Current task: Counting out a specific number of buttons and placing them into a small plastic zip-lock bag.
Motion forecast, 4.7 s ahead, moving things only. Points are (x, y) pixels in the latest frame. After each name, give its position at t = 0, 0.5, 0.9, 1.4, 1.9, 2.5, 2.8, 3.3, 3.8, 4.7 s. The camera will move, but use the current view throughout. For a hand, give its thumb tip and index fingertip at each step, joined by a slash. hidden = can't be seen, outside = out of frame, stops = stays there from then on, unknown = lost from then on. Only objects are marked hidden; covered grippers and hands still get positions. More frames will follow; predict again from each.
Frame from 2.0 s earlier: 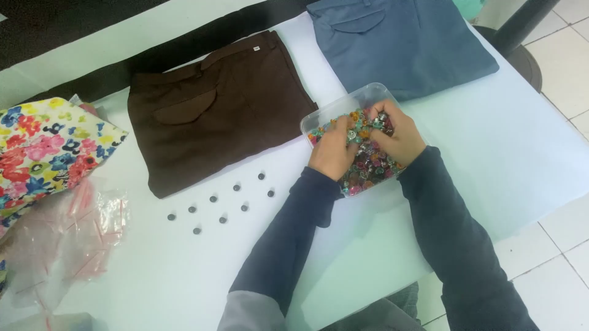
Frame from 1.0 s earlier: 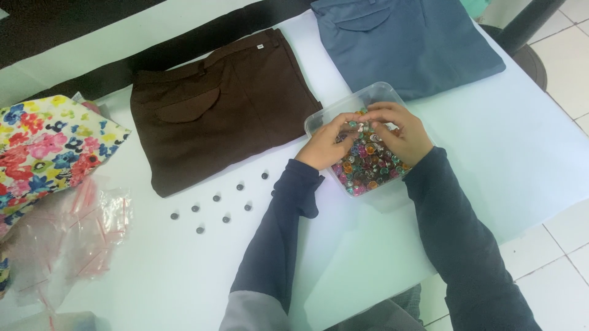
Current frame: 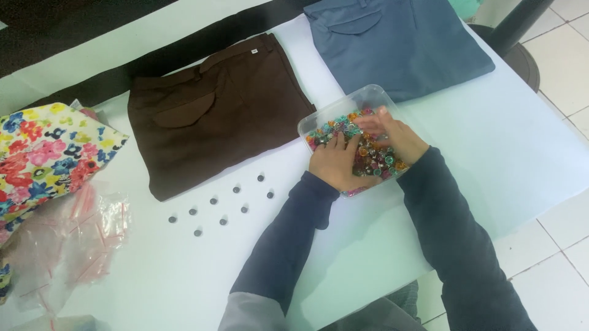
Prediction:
left hand: (380, 178)/(357, 135) (349, 160)/(349, 144) (348, 163)/(353, 138) (360, 182)/(359, 173) (353, 178)/(357, 157) (352, 158)/(348, 153) (356, 150)/(351, 136) (358, 142)/(351, 144) (328, 147)/(321, 140) (157, 244)/(151, 243)
right hand: (385, 102)/(354, 122) (367, 175)/(371, 150) (374, 138)/(372, 135) (367, 177)/(370, 158) (374, 178)/(366, 147) (363, 147)/(360, 136) (365, 142)/(359, 130) (361, 142)/(353, 127) (337, 154)/(320, 132) (179, 242)/(144, 236)

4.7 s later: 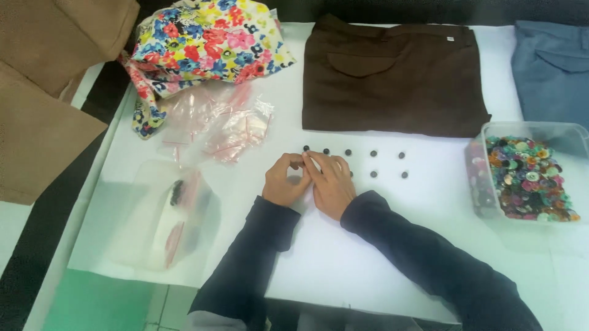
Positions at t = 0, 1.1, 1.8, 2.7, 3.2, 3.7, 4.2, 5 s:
small clear zip-lock bag: hidden hidden (233, 140) (236, 139) (234, 144) (255, 158) (305, 173) (326, 159)
left hand: (307, 166)/(305, 163) (304, 176)/(304, 166) (231, 161)/(222, 148) (242, 155)/(239, 148) (245, 153)/(239, 150) (271, 163)/(258, 158) (322, 189)/(322, 176) (338, 161)/(329, 142)
right hand: (317, 175)/(302, 154) (320, 174)/(323, 166) (256, 174)/(246, 162) (247, 154)/(239, 138) (248, 153)/(242, 134) (258, 162)/(264, 136) (327, 177)/(315, 164) (335, 158)/(343, 147)

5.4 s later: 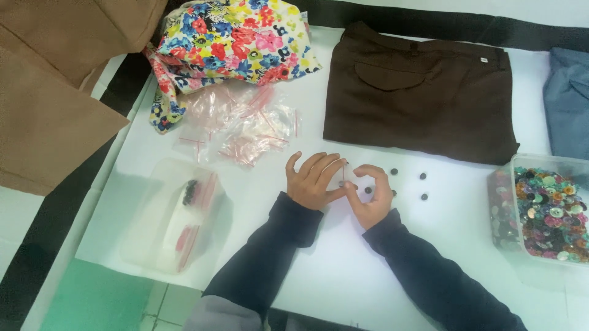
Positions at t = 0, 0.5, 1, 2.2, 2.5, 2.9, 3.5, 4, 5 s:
small clear zip-lock bag: (340, 175) (337, 174) (333, 173) (332, 175) (332, 175) (300, 153) (317, 159) (319, 157) (330, 170)
left hand: (353, 179)/(344, 159) (351, 179)/(344, 155) (342, 170)/(341, 155) (348, 186)/(342, 154) (353, 190)/(343, 157) (316, 154)/(289, 128) (335, 166)/(322, 140) (323, 159)/(308, 129) (349, 180)/(331, 148)
right hand: (346, 180)/(356, 173) (346, 185)/(340, 173) (341, 191)/(338, 172) (355, 182)/(349, 176) (349, 182)/(344, 171) (343, 181)/(345, 170) (334, 187)/(336, 183) (343, 180)/(349, 167) (349, 186)/(347, 179)

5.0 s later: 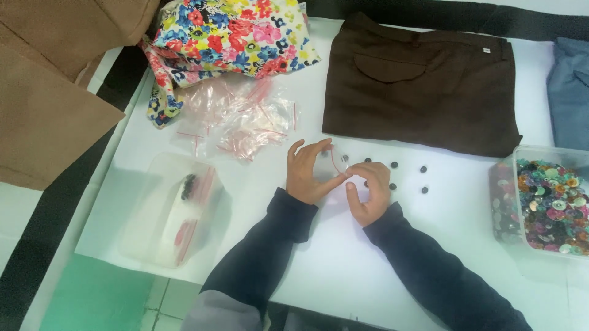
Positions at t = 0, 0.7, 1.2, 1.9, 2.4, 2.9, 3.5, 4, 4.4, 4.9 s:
small clear zip-lock bag: (330, 163) (298, 149) (304, 151) (336, 168) (333, 168) (303, 157) (317, 161) (341, 173) (330, 170) (307, 161)
small black button: (323, 154) (323, 154) (335, 166) (352, 168) (324, 167) (296, 166) hidden hidden hidden hidden
small black button: (340, 178) (340, 178) (340, 178) (340, 178) (340, 178) (340, 178) (340, 184) (369, 177) hidden hidden
left hand: (349, 173)/(331, 141) (318, 144)/(288, 124) (325, 148)/(298, 127) (353, 179)/(340, 150) (351, 179)/(336, 148) (327, 154)/(290, 136) (338, 161)/(310, 140) (353, 183)/(344, 157) (352, 181)/(332, 147) (326, 155)/(299, 134)
right hand: (349, 178)/(347, 172) (329, 167)/(329, 150) (337, 168)/(331, 160) (353, 168)/(349, 164) (356, 172)/(346, 162) (338, 178)/(343, 164) (342, 190)/(345, 181) (367, 178)/(367, 174) (368, 177)/(364, 160) (336, 187)/(339, 167)

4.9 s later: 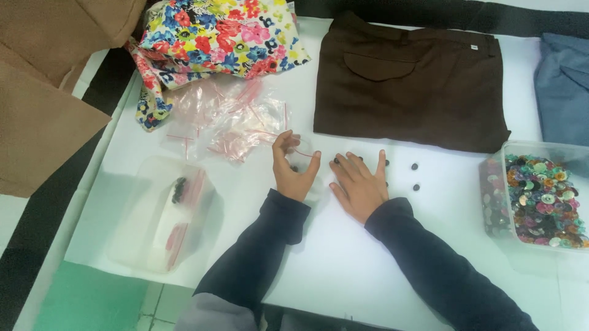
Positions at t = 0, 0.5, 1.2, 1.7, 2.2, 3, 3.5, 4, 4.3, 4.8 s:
small clear zip-lock bag: (300, 158) (333, 170) (327, 169) (298, 153) (340, 176) (314, 162) (377, 172) (374, 177) (348, 164) (379, 179)
small black button: (336, 161) (361, 169) hidden hidden hidden hidden hidden hidden hidden hidden
small black button: (360, 158) (360, 158) (351, 164) (346, 167) (353, 172) hidden hidden hidden hidden hidden
small black button: (364, 183) (364, 183) (364, 183) (364, 183) (364, 183) (364, 183) (420, 178) hidden hidden hidden
small black button: (385, 183) (385, 183) (385, 183) (385, 183) (385, 183) (385, 183) (385, 183) (385, 183) (384, 183) (398, 184)
left hand: (319, 152)/(291, 131) (348, 184)/(337, 153) (348, 179)/(326, 145) (317, 150)/(291, 131) (352, 190)/(345, 159) (336, 161)/(308, 136) (393, 187)/(382, 155) (394, 190)/(381, 161) (371, 161)/(343, 137) (391, 192)/(386, 164)
right hand: (329, 184)/(332, 164) (360, 172)/(365, 168) (359, 172)/(351, 159) (355, 177)/(347, 169) (353, 174)/(357, 172) (363, 187)/(364, 175) (415, 179)/(415, 173) (407, 185)/(404, 166) (382, 188)/(383, 184) (397, 185)/(404, 183)

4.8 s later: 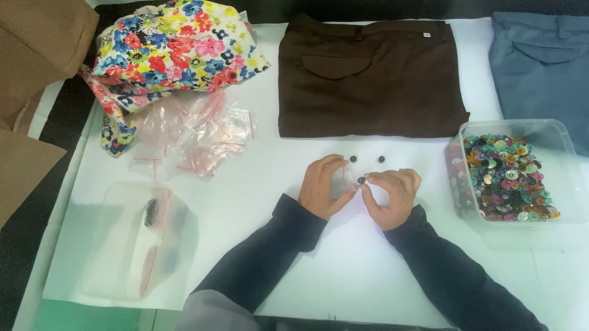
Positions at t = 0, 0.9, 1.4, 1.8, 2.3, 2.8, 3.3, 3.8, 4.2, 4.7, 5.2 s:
small clear zip-lock bag: (343, 177) (317, 168) (341, 186) (350, 180) (356, 159) (365, 172) (367, 172) (335, 151) (336, 152) (366, 173) (346, 159)
small black button: (353, 158) (347, 174) (354, 183) hidden hidden hidden hidden hidden hidden hidden hidden
small black button: (381, 159) (381, 159) (381, 159) (381, 159) (372, 170) (395, 173) hidden hidden hidden hidden hidden
left hand: (357, 188)/(347, 162) (339, 168)/(312, 145) (356, 197)/(349, 170) (367, 190)/(355, 163) (378, 162)/(355, 136) (382, 182)/(371, 153) (381, 183)/(374, 155) (356, 151)/(330, 130) (357, 151)/(331, 131) (381, 184)/(370, 155) (370, 162)/(341, 133)
right hand: (362, 180)/(366, 178) (354, 182)/(347, 175) (354, 190)/(352, 187) (380, 170)/(378, 156) (373, 179)/(368, 175) (396, 173)/(401, 170) (386, 174)/(384, 172) (344, 219)/(345, 204) (335, 221)/(338, 212) (390, 182)/(392, 178) (384, 183)/(389, 165)

